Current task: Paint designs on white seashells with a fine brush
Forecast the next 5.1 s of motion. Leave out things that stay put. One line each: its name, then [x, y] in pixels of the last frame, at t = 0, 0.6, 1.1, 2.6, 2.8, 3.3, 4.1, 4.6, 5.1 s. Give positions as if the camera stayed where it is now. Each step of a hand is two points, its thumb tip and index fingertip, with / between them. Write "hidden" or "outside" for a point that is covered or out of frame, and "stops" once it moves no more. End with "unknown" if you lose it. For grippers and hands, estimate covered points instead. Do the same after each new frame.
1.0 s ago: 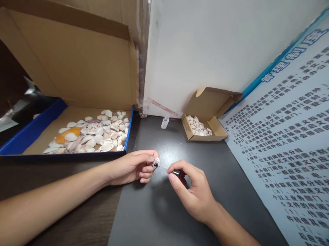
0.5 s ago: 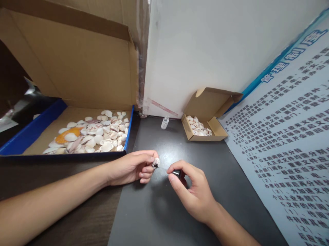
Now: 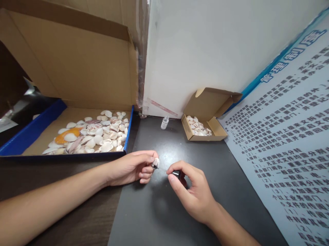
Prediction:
right hand: [171, 177]/[169, 179] [172, 173]/[170, 176] stops

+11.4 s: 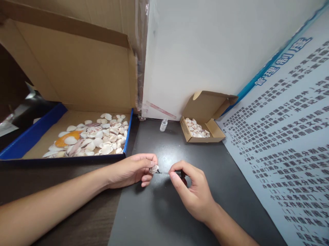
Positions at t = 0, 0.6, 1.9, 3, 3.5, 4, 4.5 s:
fine brush with black cap handle: [173, 174] [173, 175] [172, 171] [172, 173] [172, 173] [172, 173] [181, 161]
right hand: [172, 173]/[171, 180] [171, 174]/[170, 181] [173, 173]/[171, 177] [171, 174]/[170, 179] [170, 173]/[169, 178] [171, 174]/[169, 179] [183, 161]/[180, 167]

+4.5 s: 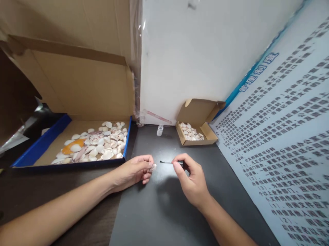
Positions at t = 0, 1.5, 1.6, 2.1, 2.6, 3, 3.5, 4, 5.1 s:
fine brush with black cap handle: [174, 163] [166, 122] [166, 121] [165, 121] [166, 119] [169, 119] [167, 159] [165, 167] [166, 169]
right hand: [175, 163]/[173, 168] [163, 121]/[162, 123] [163, 121]/[162, 123] [162, 121]/[161, 123] [163, 119]/[162, 121] [168, 118]/[168, 122] [169, 159]/[167, 162] [164, 167]/[164, 171] [163, 168]/[165, 172]

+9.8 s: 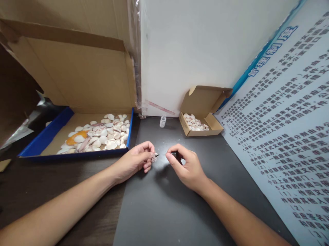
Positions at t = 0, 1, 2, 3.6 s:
small white seashell: [155, 158] [160, 169] [160, 170] [159, 171]
fine brush with black cap handle: [169, 154] [165, 148] [161, 153] [161, 157]
left hand: [158, 154]/[152, 154] [158, 168]/[165, 153] [163, 171]/[172, 161] [162, 172]/[171, 165]
right hand: [168, 156]/[168, 159] [165, 156]/[160, 148] [163, 164]/[157, 159] unknown

